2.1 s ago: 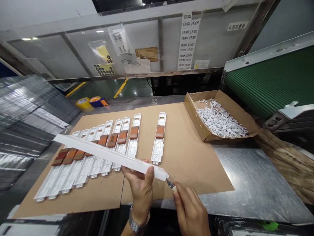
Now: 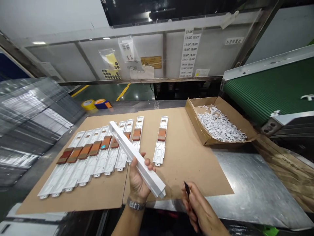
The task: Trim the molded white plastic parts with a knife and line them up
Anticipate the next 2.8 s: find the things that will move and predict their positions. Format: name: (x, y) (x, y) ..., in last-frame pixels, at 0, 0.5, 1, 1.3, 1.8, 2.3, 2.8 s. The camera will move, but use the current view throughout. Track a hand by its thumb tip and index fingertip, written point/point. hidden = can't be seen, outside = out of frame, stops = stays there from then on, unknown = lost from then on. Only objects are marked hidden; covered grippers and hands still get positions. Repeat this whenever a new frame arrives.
small trimming knife: (187, 190) (170, 204) stops
left hand: (137, 158)/(143, 155) (136, 159)/(146, 157) (137, 160)/(147, 159) (138, 160)/(147, 160) (139, 160)/(147, 161) (139, 160)/(146, 161) (138, 158)/(146, 157)
right hand: (188, 190)/(179, 188) (174, 203)/(177, 217) (170, 203)/(175, 220) (170, 203)/(174, 220) (171, 203)/(174, 220) (171, 204)/(172, 220) (172, 206)/(178, 225)

